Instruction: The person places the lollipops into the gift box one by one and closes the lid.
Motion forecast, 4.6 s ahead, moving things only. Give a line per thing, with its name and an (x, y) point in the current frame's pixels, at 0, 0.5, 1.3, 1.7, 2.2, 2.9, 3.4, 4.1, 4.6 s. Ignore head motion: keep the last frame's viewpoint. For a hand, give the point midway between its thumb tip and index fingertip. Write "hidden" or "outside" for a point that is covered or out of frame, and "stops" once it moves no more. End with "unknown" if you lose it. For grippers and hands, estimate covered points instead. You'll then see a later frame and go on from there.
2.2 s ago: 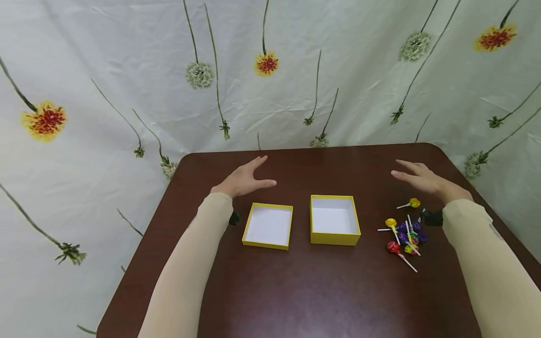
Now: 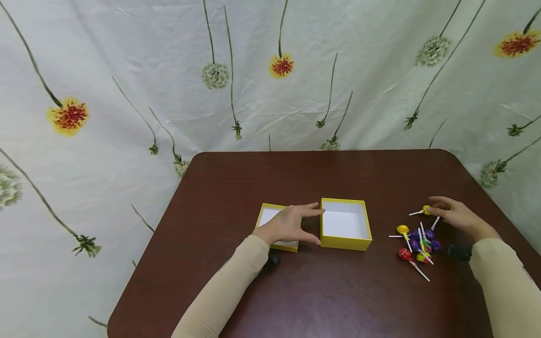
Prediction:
yellow lollipop: (426, 209) (426, 209) (426, 211) (428, 210) (427, 207) (418, 194) (408, 191) (388, 193) (373, 194)
right hand: (416, 202) (416, 205) (416, 208) (417, 208) (414, 204) (406, 191) (397, 188) (376, 188) (361, 191)

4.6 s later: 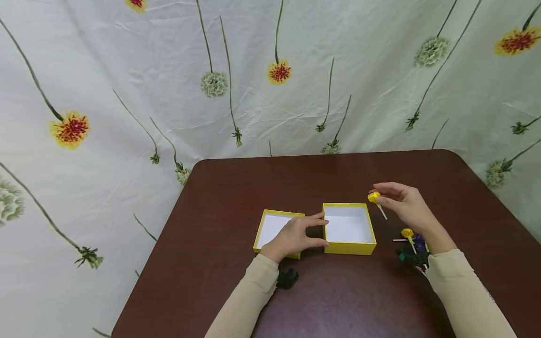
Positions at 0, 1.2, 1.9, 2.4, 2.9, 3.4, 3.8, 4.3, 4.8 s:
yellow lollipop: (374, 197) (335, 229) (330, 237) stops
right hand: (362, 194) (323, 230) (319, 237) (317, 232) (331, 220) (369, 208) (384, 217) (393, 228) (390, 230)

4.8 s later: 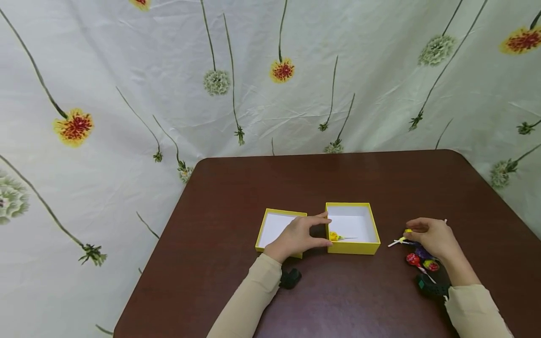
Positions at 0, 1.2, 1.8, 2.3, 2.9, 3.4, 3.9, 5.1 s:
yellow and red lollipop: (407, 233) (396, 219) (388, 214) (374, 214) (364, 213) (348, 215) (338, 220) (335, 231)
right hand: (393, 230) (381, 215) (373, 209) (361, 210) (347, 212) (333, 214) (325, 220) (331, 214)

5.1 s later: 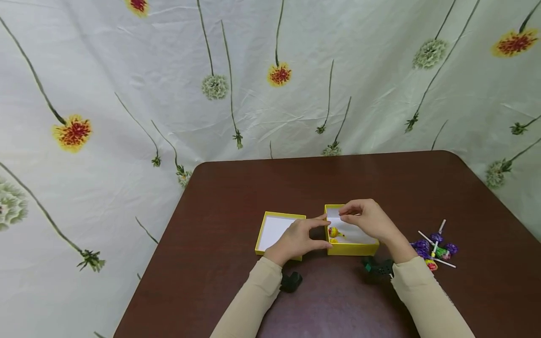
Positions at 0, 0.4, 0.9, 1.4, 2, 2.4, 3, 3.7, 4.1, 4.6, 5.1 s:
purple lollipop: (437, 238) (437, 238) (437, 238) (437, 238) (436, 237) (434, 235) (436, 231) (438, 221) (429, 216) (416, 213) (408, 211)
right hand: (329, 216) (365, 212) (408, 217) unknown

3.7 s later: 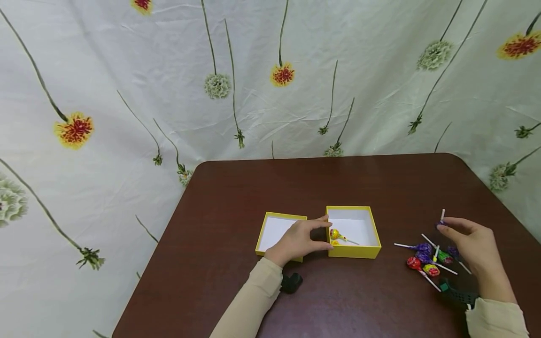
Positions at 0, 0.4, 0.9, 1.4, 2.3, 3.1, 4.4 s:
purple lollipop: (441, 224) (433, 219) (419, 216) (412, 214) (392, 208) (361, 209) (336, 227)
right hand: (427, 222) (417, 220) (404, 215) (397, 211) (377, 204) (348, 208) (322, 226)

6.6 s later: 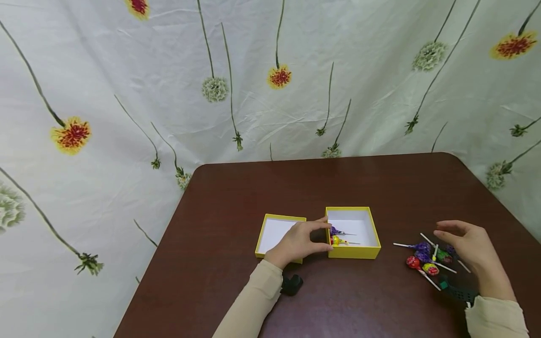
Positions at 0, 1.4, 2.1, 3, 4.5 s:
purple lollipop: (451, 251) (453, 245) (435, 222) (393, 204) (335, 213)
right hand: (424, 227) (440, 236) (416, 221) (379, 201) (323, 212)

